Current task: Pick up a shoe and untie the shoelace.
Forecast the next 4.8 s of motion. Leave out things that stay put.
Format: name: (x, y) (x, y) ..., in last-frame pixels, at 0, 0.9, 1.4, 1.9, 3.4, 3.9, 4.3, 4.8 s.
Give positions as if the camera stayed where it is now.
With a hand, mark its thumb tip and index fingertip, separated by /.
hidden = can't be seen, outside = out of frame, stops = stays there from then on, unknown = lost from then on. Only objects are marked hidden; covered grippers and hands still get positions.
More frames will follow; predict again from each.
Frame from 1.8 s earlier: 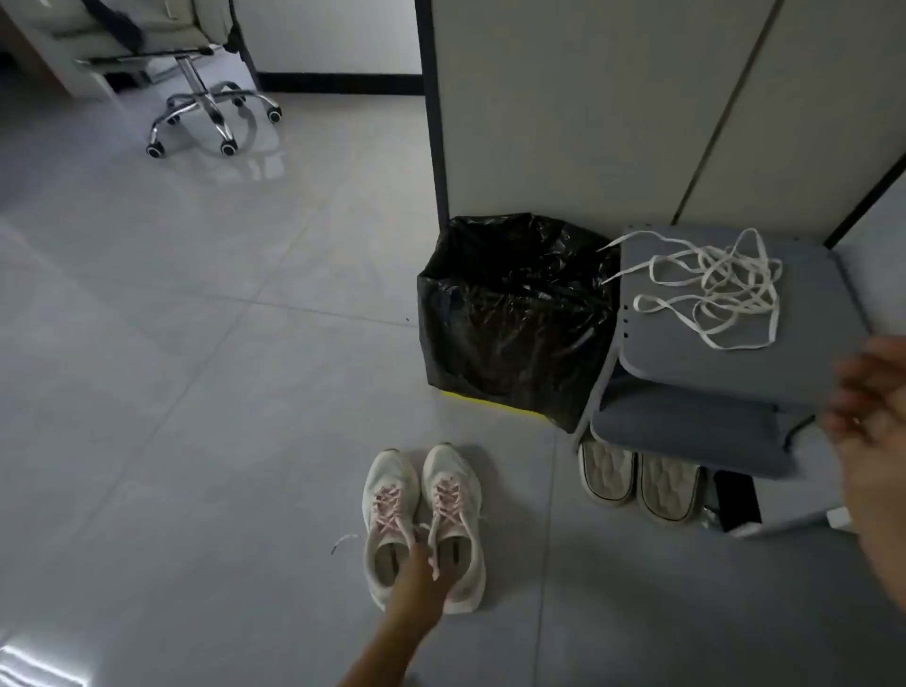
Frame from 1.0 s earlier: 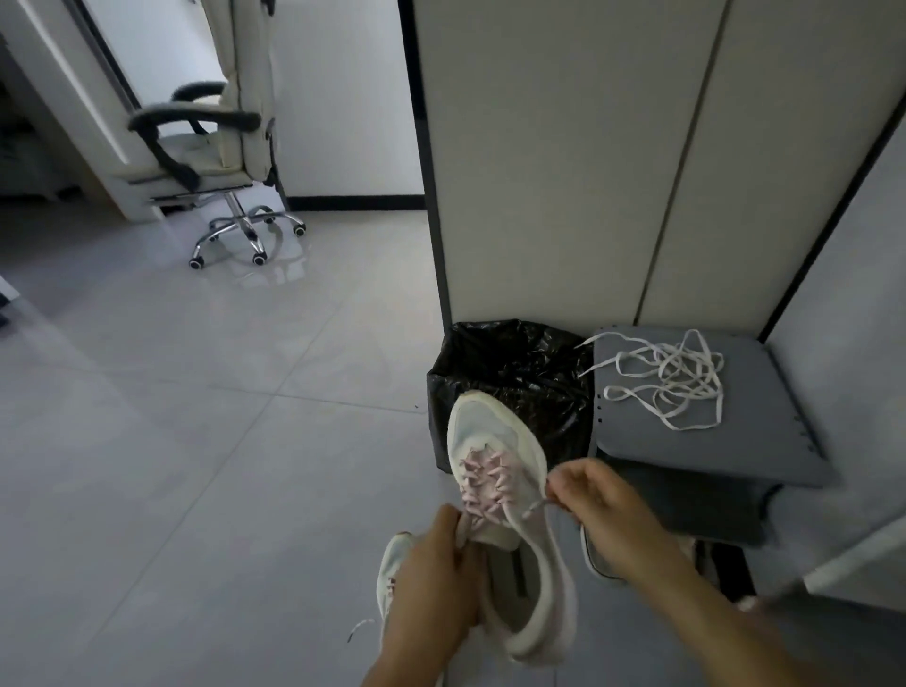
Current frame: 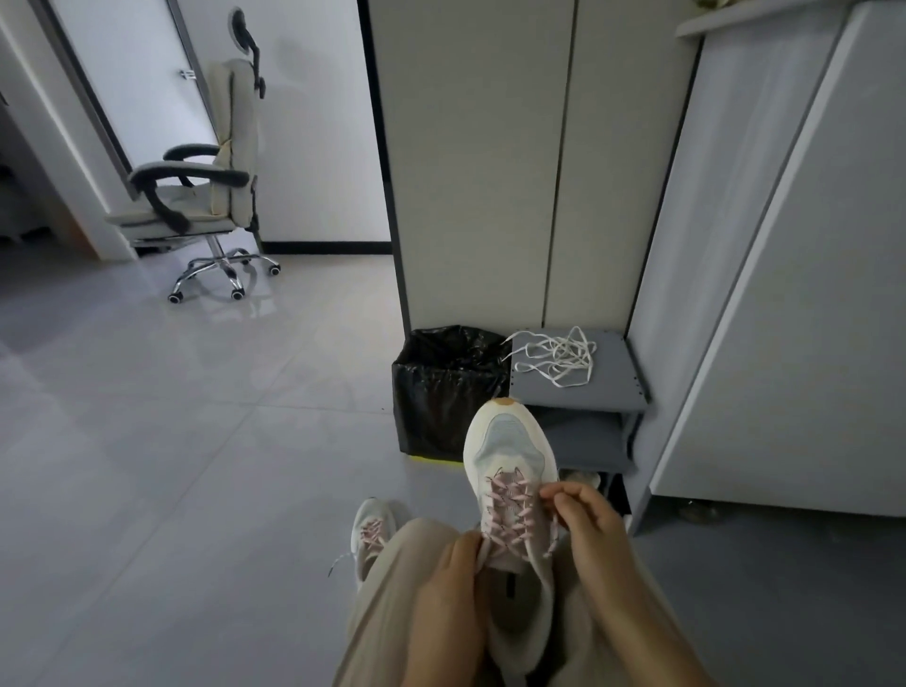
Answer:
pink shoelace: (510, 510) (497, 494) (508, 492) (511, 486) (503, 491) (502, 493) (505, 494) (513, 489)
left hand: (486, 544)/(484, 519) (491, 513)/(492, 519) (510, 511)/(513, 511) (531, 540)/(526, 523) (499, 529)/(491, 530) (480, 524)/(480, 534) (494, 533)/(500, 508) (524, 544)/(522, 519)
right hand: (555, 496)/(539, 496) (508, 535)/(520, 517) (521, 539)/(533, 528) (522, 533)/(535, 523) (492, 525)/(498, 496) (559, 488)/(563, 492) (502, 522)/(524, 496) (514, 528)/(531, 505)

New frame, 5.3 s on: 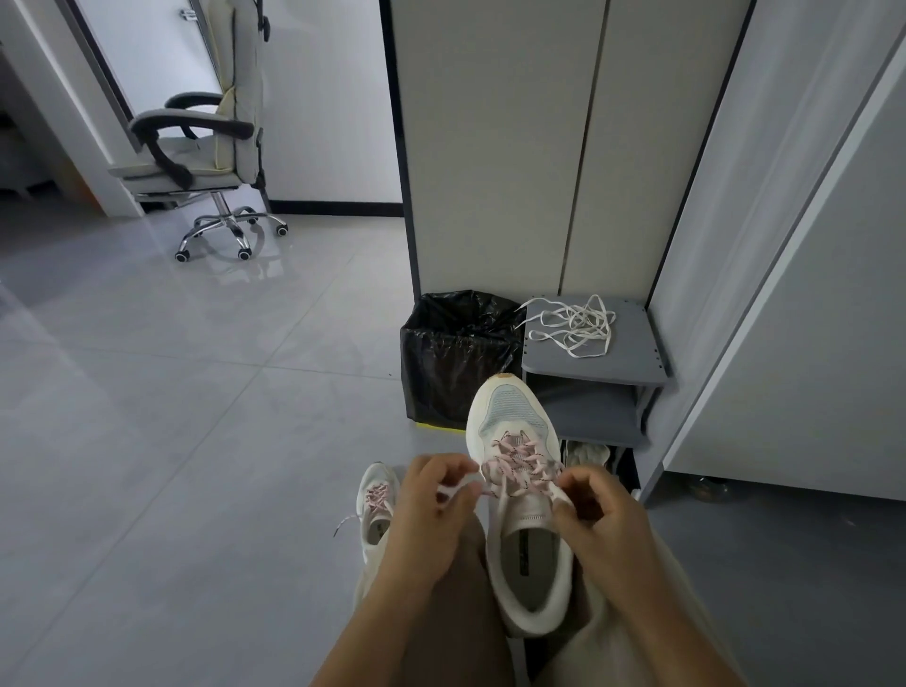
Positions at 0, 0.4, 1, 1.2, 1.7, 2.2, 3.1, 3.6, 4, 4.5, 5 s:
left hand: (482, 476)/(484, 469) (528, 484)/(520, 492) (532, 494)/(535, 505) (501, 485)/(499, 499) (534, 490)/(530, 487) (522, 506)/(517, 507) (509, 506)/(499, 499) (507, 502)/(500, 503) (498, 497)/(495, 498) (509, 511)/(504, 508) (506, 510)/(508, 495)
right hand: (540, 503)/(546, 487) (537, 498)/(547, 494) (534, 510)/(549, 502) (530, 500)/(552, 502) (536, 507)/(550, 502) (541, 516)/(540, 505) (510, 499)/(521, 492) (509, 501)/(513, 481) (587, 463)/(587, 456) (520, 494)/(520, 471) (602, 458)/(598, 450)

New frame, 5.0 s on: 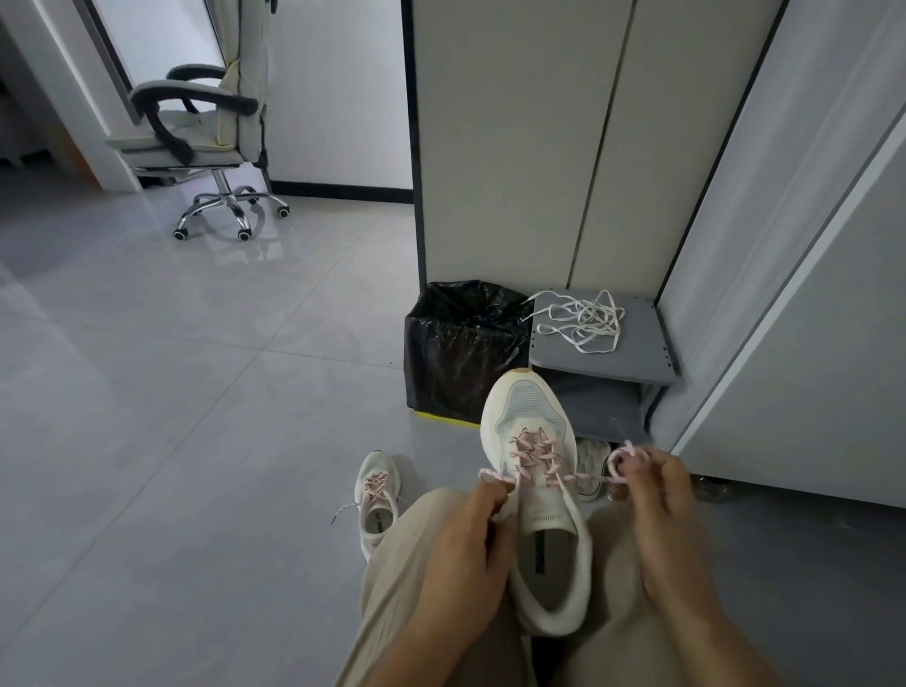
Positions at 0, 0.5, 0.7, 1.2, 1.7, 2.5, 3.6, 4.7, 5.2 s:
pink shoelace: (539, 459) (533, 472) (530, 468) (544, 471) (542, 466) (546, 484) (521, 463) stops
left hand: (521, 507)/(522, 492) (509, 530)/(520, 541) (521, 517)/(515, 508) (552, 495)/(542, 490) (544, 497)/(541, 475) (554, 483)/(552, 461) (526, 475)/(505, 485) (511, 483)/(516, 495) (507, 481)/(511, 492)
right hand: (618, 457)/(613, 448) (556, 512)/(563, 468) (551, 505)/(559, 476) (546, 495)/(561, 468) (542, 496)/(551, 476) (550, 495)/(558, 489) (554, 500)/(560, 510) (556, 481)/(555, 486) (532, 540)/(552, 465)

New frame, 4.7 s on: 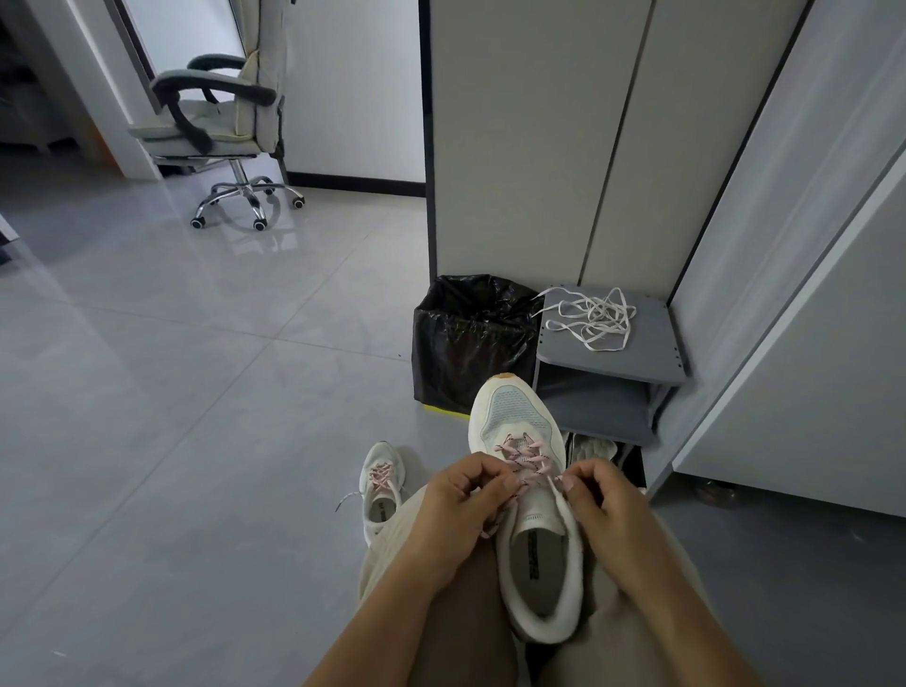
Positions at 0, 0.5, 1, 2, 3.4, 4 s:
left hand: (511, 475)/(515, 488) (507, 474)/(510, 484) (467, 475)/(455, 486) (540, 505)/(532, 506) (537, 487)/(537, 487) (485, 465)/(496, 465)
right hand: (557, 476)/(556, 481) (530, 533)/(553, 460) (548, 504)/(565, 479) (556, 499)/(564, 502) (552, 482)/(552, 472) (516, 513)/(520, 476)

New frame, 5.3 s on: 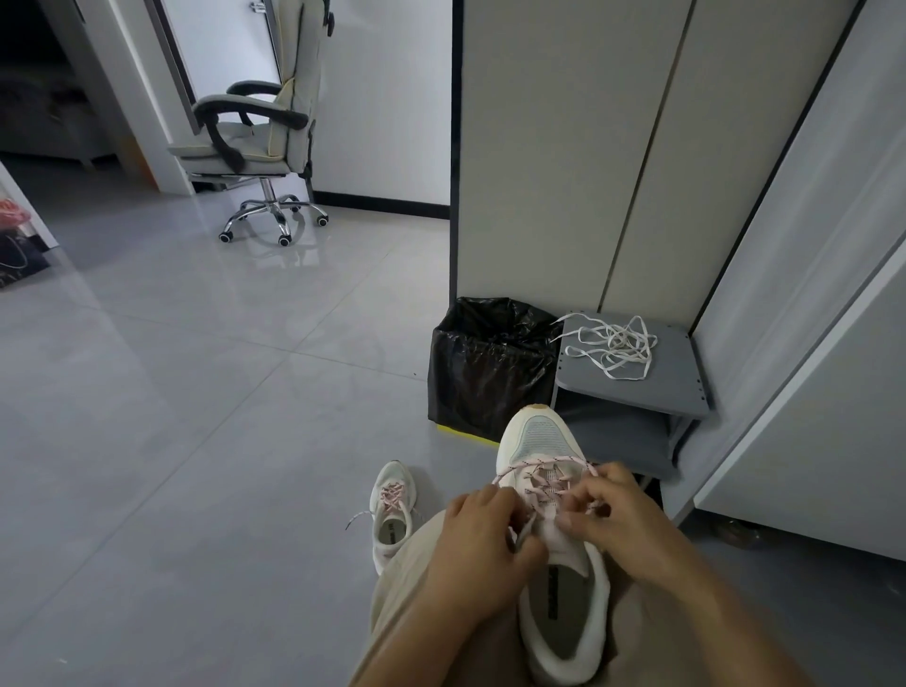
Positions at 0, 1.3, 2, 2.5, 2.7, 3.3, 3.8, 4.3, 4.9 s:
left hand: (540, 535)/(527, 525) (530, 526)/(526, 537) (535, 526)/(521, 544) (534, 531)/(521, 548) (529, 529)/(516, 546) (543, 526)/(544, 478) (521, 494)/(521, 495) (512, 488)/(513, 489) (509, 509)/(466, 488)
right hand: (551, 517)/(560, 520) (562, 495)/(573, 504) (622, 477)/(619, 483) (559, 506)/(564, 506) (592, 485)/(597, 501) (567, 526)/(580, 507) (580, 535)/(598, 522) (574, 542)/(585, 524) (576, 564)/(581, 528)

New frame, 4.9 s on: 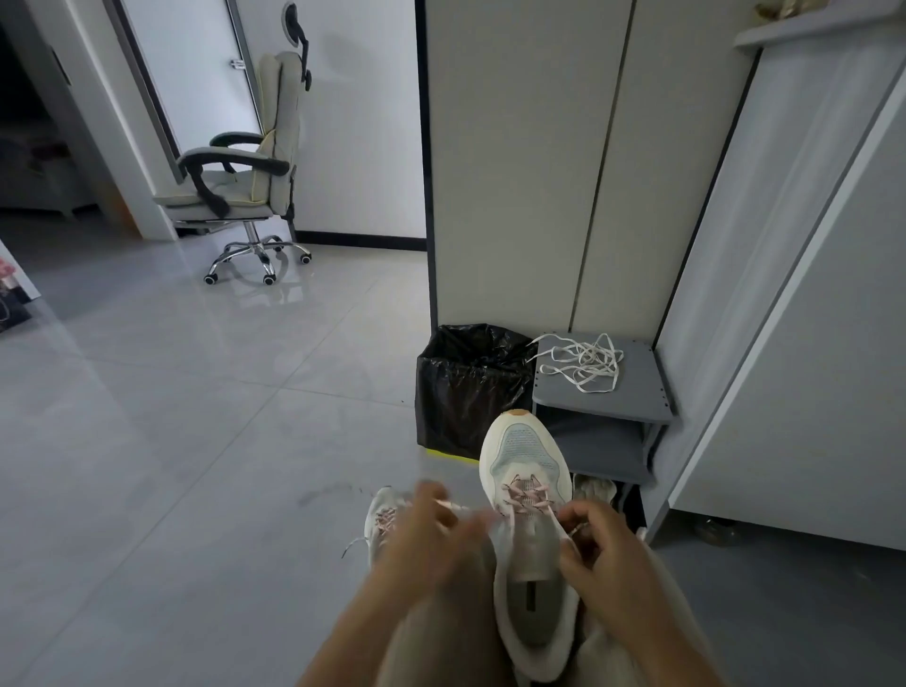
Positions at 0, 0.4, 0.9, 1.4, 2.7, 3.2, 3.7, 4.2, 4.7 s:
left hand: (489, 508)/(451, 495) (503, 529)/(502, 500) (535, 485)/(536, 473) (483, 496)/(488, 498) (516, 511)/(510, 512) (554, 537)/(552, 522) (490, 506)/(486, 517) (553, 550)/(549, 527) (542, 515)/(541, 512)
right hand: (551, 553)/(552, 520) (548, 564)/(553, 539) (548, 506)/(533, 496) (544, 505)/(544, 508) (554, 519)/(561, 523) (549, 528)/(551, 522) (548, 529)/(554, 529) (556, 510)/(555, 502) (540, 496)/(543, 502)

